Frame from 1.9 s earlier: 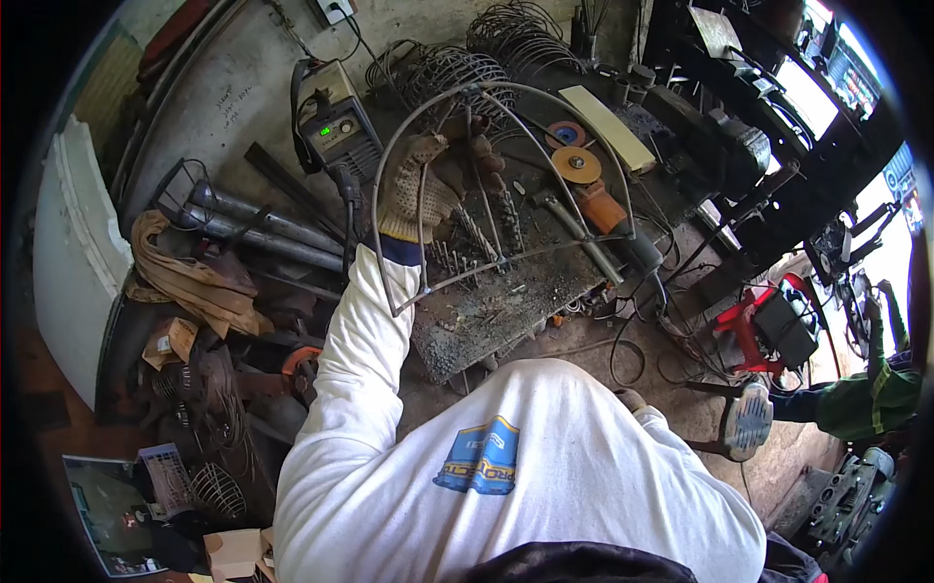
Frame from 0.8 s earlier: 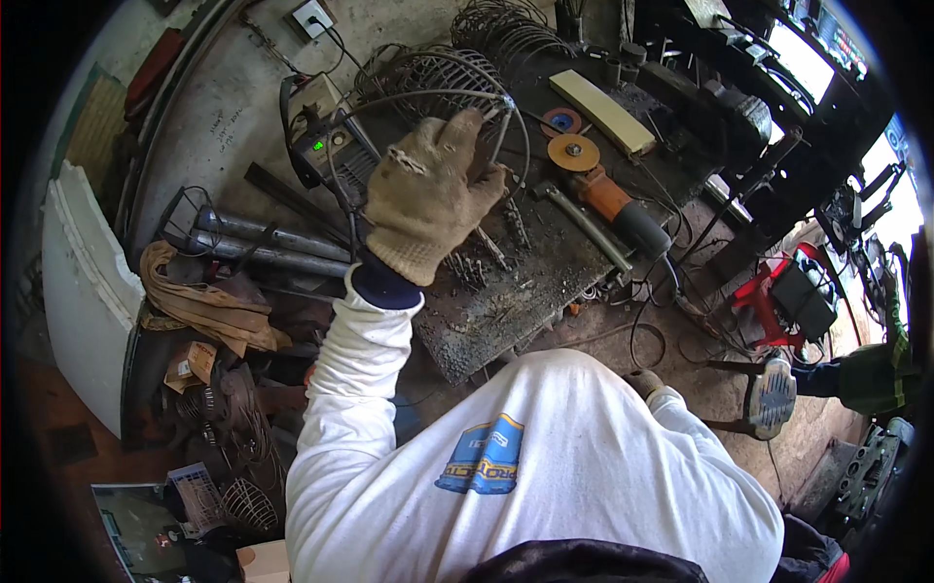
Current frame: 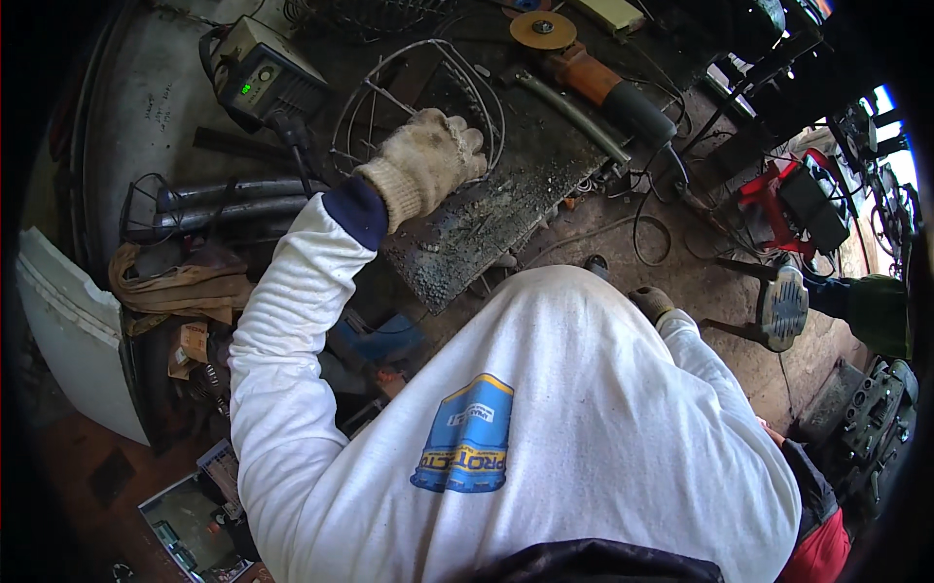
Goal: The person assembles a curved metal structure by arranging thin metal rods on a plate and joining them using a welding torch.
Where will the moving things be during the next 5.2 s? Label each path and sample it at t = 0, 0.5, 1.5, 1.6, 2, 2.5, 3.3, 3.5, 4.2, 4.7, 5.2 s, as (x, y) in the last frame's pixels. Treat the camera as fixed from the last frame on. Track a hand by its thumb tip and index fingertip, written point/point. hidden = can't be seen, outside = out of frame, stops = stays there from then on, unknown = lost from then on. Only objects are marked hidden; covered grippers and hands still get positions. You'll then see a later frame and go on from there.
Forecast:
domed metal wire frame: (420, 117) (429, 119) (445, 129) stops
left hand: (447, 173)/(472, 161) (448, 181)/(464, 174) (384, 94)/(370, 68) (383, 95)/(372, 83) (387, 97)/(385, 97) (374, 108)/(373, 106) stops
right hand: (629, 293)/(632, 297) (627, 286)/(632, 290) (495, 200)/(509, 183) (491, 196)/(508, 184) (500, 170)/(508, 174) (498, 158)/(508, 161) stops

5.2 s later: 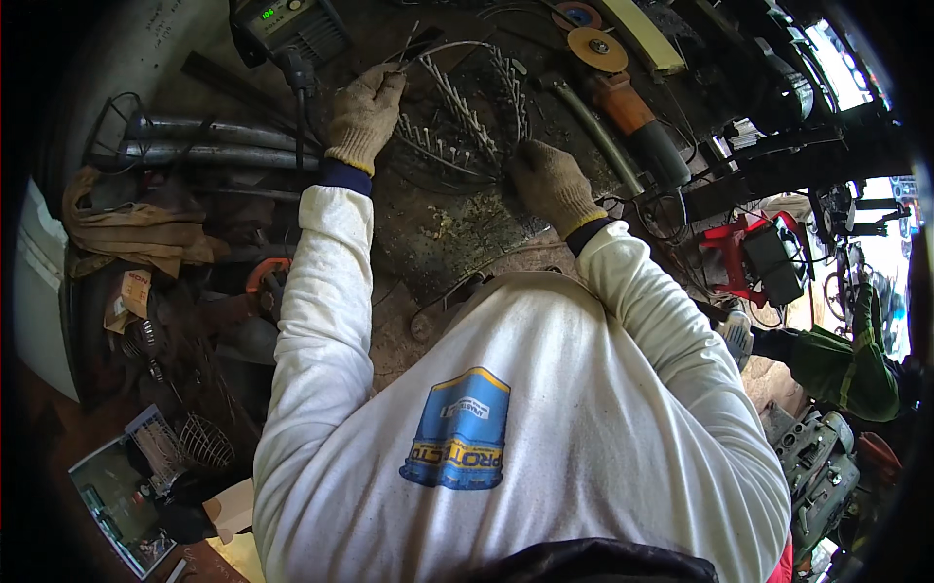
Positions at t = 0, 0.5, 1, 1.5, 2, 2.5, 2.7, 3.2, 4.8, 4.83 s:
left hand: (398, 76)/(395, 71) (356, 98)/(353, 94) (370, 100)/(373, 92) (382, 87)/(384, 75) (395, 85)/(396, 74) (389, 94)/(390, 81) (387, 98)/(388, 86) (387, 92)/(386, 81) (395, 76)/(394, 66) (396, 75)/(395, 63)

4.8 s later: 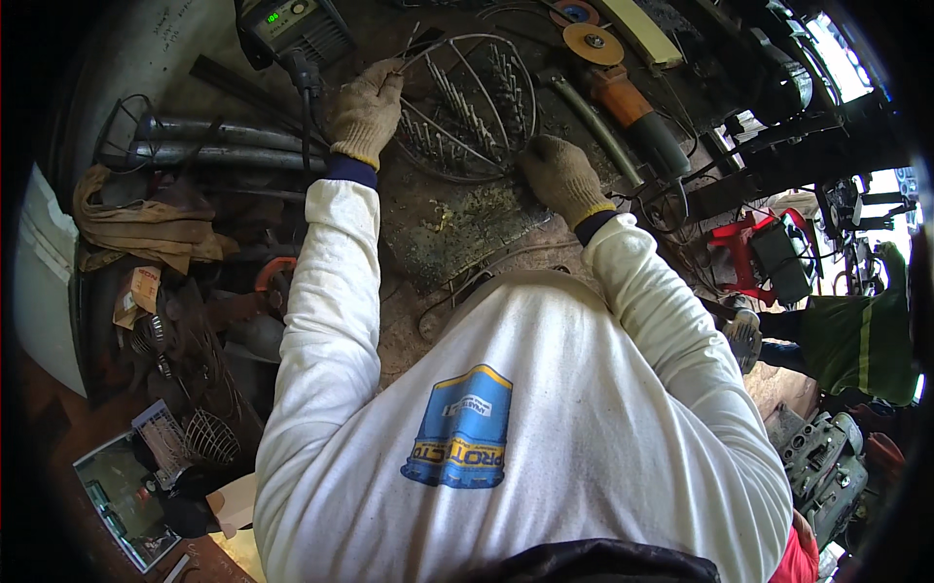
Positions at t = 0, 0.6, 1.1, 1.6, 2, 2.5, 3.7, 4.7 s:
left hand: (397, 75)/(397, 64) (405, 81)/(404, 71) (404, 87)/(399, 81) (405, 82)/(409, 75) (402, 73)/(404, 66) (383, 93)/(382, 84) (400, 86)/(398, 80) (387, 130)/(380, 122)
right hand: (525, 152)/(529, 153) (532, 149)/(533, 147) (532, 149)/(533, 152) (530, 151)/(532, 151) (527, 148)/(530, 147) (520, 161)/(525, 162) (522, 163)/(527, 163) (513, 185)/(533, 181)

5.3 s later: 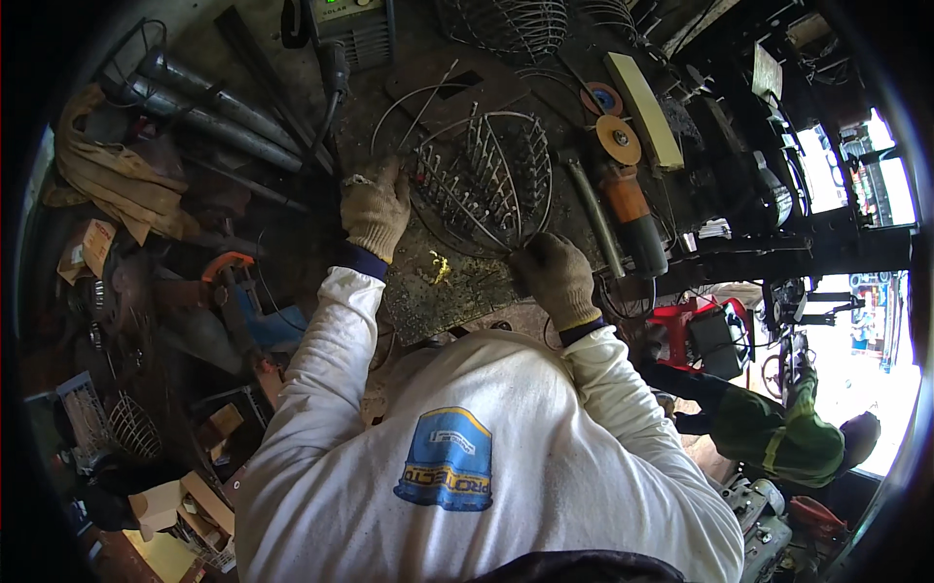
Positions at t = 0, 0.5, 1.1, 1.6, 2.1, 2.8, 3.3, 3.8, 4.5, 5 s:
left hand: (402, 171)/(398, 159) (401, 175)/(392, 165) (401, 170)/(394, 159) (398, 171)/(391, 161) (397, 157)/(389, 143) (399, 159)/(392, 151) (400, 156)/(391, 146) stops
right hand: (515, 255)/(529, 259) (517, 257)/(532, 258) (515, 254)/(530, 254) (514, 256)/(531, 258) (521, 237)/(531, 236) (520, 247)/(529, 243) (520, 244)/(531, 243) (519, 237)/(530, 240) stops

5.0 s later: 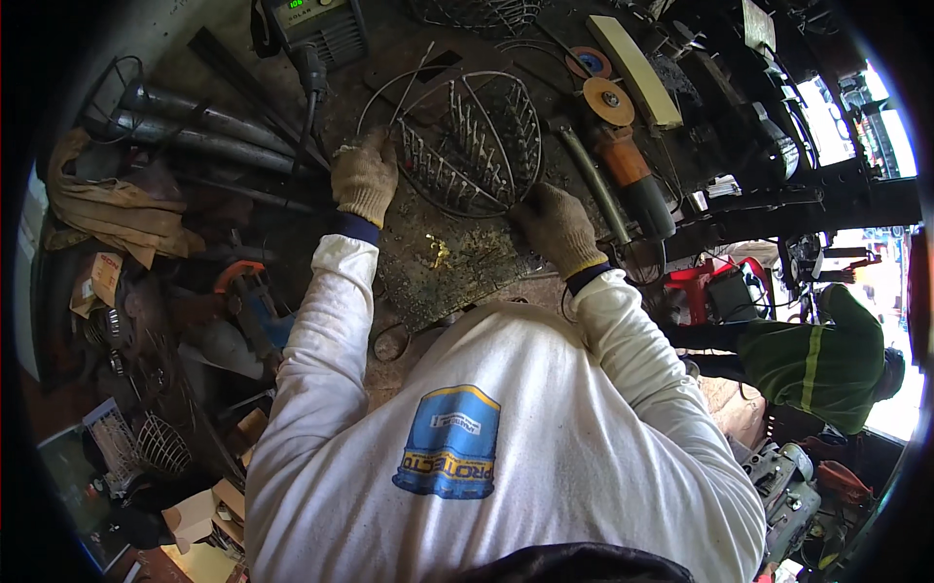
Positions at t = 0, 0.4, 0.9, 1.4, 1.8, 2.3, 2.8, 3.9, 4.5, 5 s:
curved thin metal rod: (384, 86) (384, 86) (384, 86) (384, 86) (384, 86) (384, 86) (394, 80) (384, 88) (390, 83) (408, 31)
left hand: (390, 139)/(382, 130) (388, 140)/(383, 131) (384, 136)/(373, 120) (405, 152)/(387, 118) (394, 149)/(386, 109) (385, 145)/(385, 113) (368, 97)/(365, 93) (368, 150)/(353, 139) (360, 133)/(347, 127) (354, 106)/(351, 90)
right hand: (514, 209)/(527, 210) (514, 211)/(526, 211) (522, 212)/(530, 201) (510, 216)/(519, 194) (508, 220)/(518, 189) (513, 210)/(522, 197) (513, 213)/(523, 202) (517, 209)/(530, 200) (513, 211)/(520, 194) (514, 210)/(519, 194)

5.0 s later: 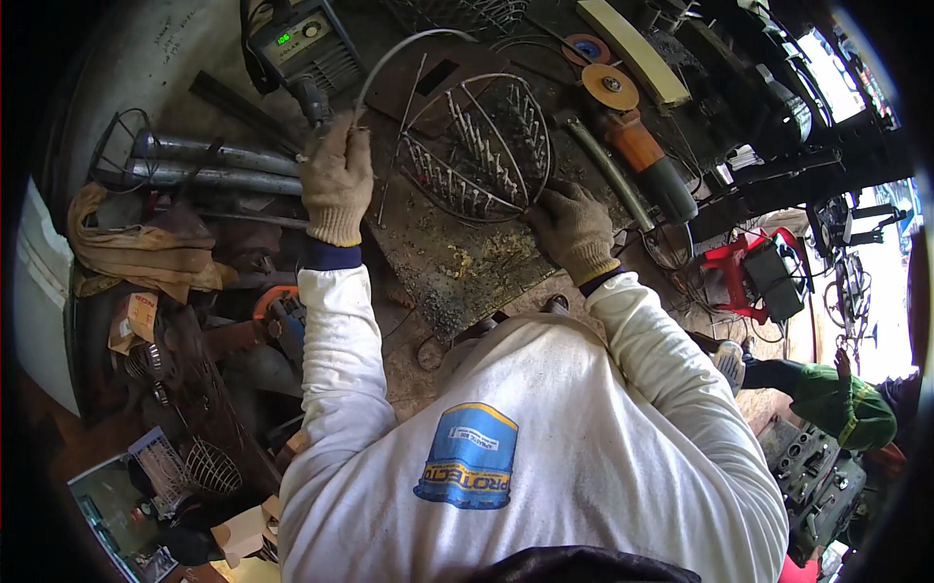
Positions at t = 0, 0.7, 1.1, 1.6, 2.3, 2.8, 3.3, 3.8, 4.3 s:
curved thin metal rod: (395, 48) (463, 81) (464, 82) (476, 78) stops
left hand: (357, 130)/(351, 115) (414, 130)/(414, 109) (414, 132)/(410, 118) (429, 100)/(427, 84) (442, 107)/(436, 103) (439, 115)/(439, 108) (391, 115)/(387, 102) (421, 173)/(410, 170) (420, 171)/(412, 167)

